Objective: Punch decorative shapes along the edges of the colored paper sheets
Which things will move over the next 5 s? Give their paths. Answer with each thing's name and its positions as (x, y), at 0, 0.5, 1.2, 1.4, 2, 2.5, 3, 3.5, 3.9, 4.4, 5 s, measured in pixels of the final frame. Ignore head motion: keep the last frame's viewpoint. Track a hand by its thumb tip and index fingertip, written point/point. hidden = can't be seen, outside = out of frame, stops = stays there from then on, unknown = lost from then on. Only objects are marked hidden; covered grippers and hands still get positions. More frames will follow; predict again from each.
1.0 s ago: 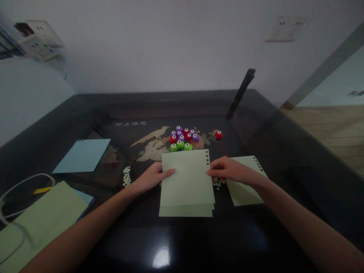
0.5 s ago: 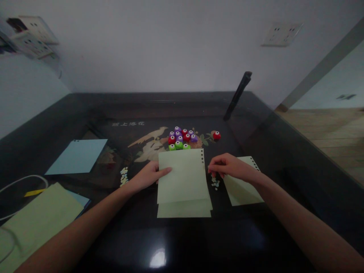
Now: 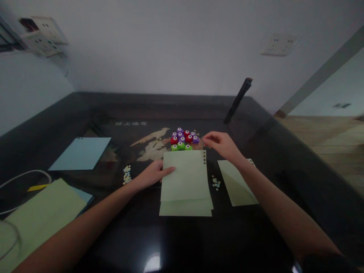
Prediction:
pale green paper sheet with punched edge: (185, 174) (185, 175) (185, 174) (186, 174) (192, 192) stops
purple craft punch: (181, 140) (181, 139) (211, 140) (228, 158) (225, 173) (226, 175) (224, 178) (220, 182) stops
left hand: (176, 170)/(174, 175) (177, 169)/(175, 175) (176, 169)/(175, 174) (177, 169)/(175, 174) (182, 184)/(180, 191) (181, 187)/(180, 191) (180, 186)/(181, 192) stops
right hand: (203, 141)/(202, 143) (180, 140)/(184, 140) (213, 138)/(209, 136) (231, 156)/(225, 151) (226, 175)/(220, 168) (226, 176)/(219, 171) (224, 179)/(219, 178) (219, 186)/(216, 182) (216, 186)/(214, 183) stops

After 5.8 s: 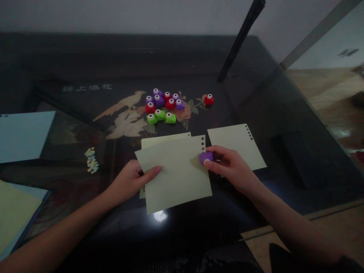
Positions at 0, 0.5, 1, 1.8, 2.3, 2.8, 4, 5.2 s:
pale green paper sheet with punched edge: (175, 174) (175, 173) (175, 173) (177, 170) (181, 167) (186, 172) (185, 172) (177, 179)
purple craft punch: (206, 158) (206, 158) (206, 157) (208, 156) (212, 154) (210, 156) (210, 156) (214, 153)
left hand: (161, 168)/(163, 173) (161, 168)/(163, 173) (160, 168)/(163, 173) (162, 169)/(162, 176) (162, 168)/(160, 173) (209, 164)/(202, 131) (215, 165)/(208, 150) (168, 164)/(171, 148)
right hand: (202, 164)/(200, 155) (202, 163)/(201, 154) (201, 163)/(201, 154) (204, 160)/(203, 153) (210, 158)/(208, 151) (207, 162)/(203, 154) (206, 161)/(204, 155) (215, 151)/(207, 147)

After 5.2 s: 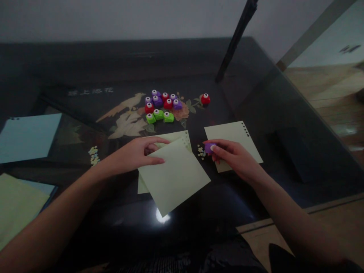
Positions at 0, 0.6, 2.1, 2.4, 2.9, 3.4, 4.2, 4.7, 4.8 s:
pale green paper sheet with punched edge: (175, 174) (173, 169) (167, 165) stops
purple craft punch: (210, 149) (215, 146) (215, 110) (209, 105) (208, 104) (205, 102) (202, 101) stops
left hand: (166, 160)/(169, 145) (164, 152)/(165, 146) (157, 147)/(161, 139) (157, 149)/(162, 140) stops
right hand: (210, 147)/(204, 144) (220, 137)/(207, 146) (215, 106)/(213, 107) (209, 102)/(208, 103) (209, 108)/(212, 101) (205, 107)/(201, 91) (203, 105)/(196, 92) (201, 105)/(194, 91) (200, 105)/(194, 90)

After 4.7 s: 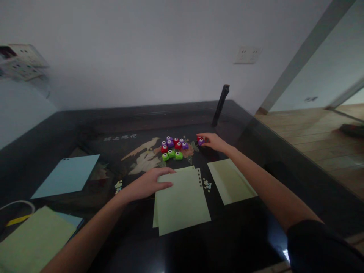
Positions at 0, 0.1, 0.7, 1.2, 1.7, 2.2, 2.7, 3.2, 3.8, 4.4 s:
pale green paper sheet with punched edge: (181, 199) (181, 198) (179, 197) (179, 186) (209, 171) (237, 179) (235, 179) stops
left hand: (173, 183)/(177, 175) (173, 183)/(177, 175) (171, 180)/(175, 173) (165, 171)/(168, 165) (187, 156)/(188, 155) (214, 162)/(215, 159) (212, 164)/(213, 160) (212, 165)/(213, 159) (214, 169)/(212, 163) (213, 169)/(212, 163)
right hand: (202, 145)/(196, 136) (202, 145)/(196, 135) (204, 143)/(201, 135) (199, 183)/(199, 177) (230, 169)/(228, 161) (253, 176)/(251, 168) (251, 177)/(250, 171) stops

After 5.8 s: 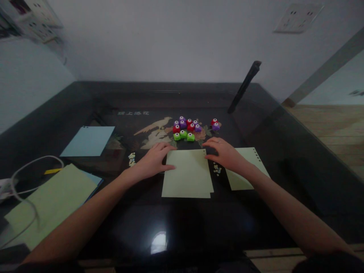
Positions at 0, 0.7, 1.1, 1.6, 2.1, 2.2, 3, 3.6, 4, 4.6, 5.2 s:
lime green craft punch: (191, 137) (191, 137) (191, 137) (191, 137) (191, 137) (191, 137) (191, 137) (191, 137) (191, 137) (191, 137) (225, 147)
left hand: (175, 166)/(177, 151) (175, 166)/(177, 149) (174, 166)/(176, 149) (173, 159)/(173, 153) (174, 154)/(171, 151) (174, 153)/(171, 150) (178, 163)/(175, 170) (179, 165)/(175, 171) (180, 166)/(174, 171) (180, 165)/(177, 170) (179, 164)/(179, 167)
right hand: (206, 156)/(202, 147) (202, 158)/(201, 150) (201, 157)/(199, 148) (203, 155)/(201, 148) (203, 153)/(203, 149) (203, 154)/(202, 149) (204, 161)/(199, 155) (203, 161)/(201, 159) (205, 136)/(203, 140) (191, 140)/(192, 135) (224, 151)/(222, 144)

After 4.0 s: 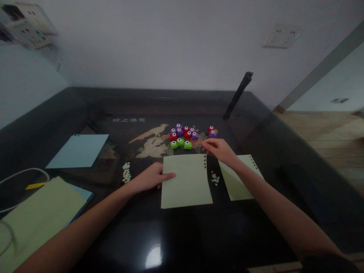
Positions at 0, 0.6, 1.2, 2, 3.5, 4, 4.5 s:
lime green craft punch: (188, 145) (188, 145) (222, 157) (225, 170) (218, 170) (214, 174) (213, 173)
left hand: (178, 176)/(171, 182) (178, 176)/(174, 181) (177, 174)/(176, 177) (178, 178)/(177, 184) (178, 179)/(177, 184) (179, 179)/(180, 181) (179, 179)/(180, 181)
right hand: (202, 145)/(200, 148) (188, 148)/(188, 143) (222, 160)/(220, 153) (226, 161)/(218, 168) (216, 171)/(214, 173) (211, 175)/(210, 174) (209, 177)/(209, 174)

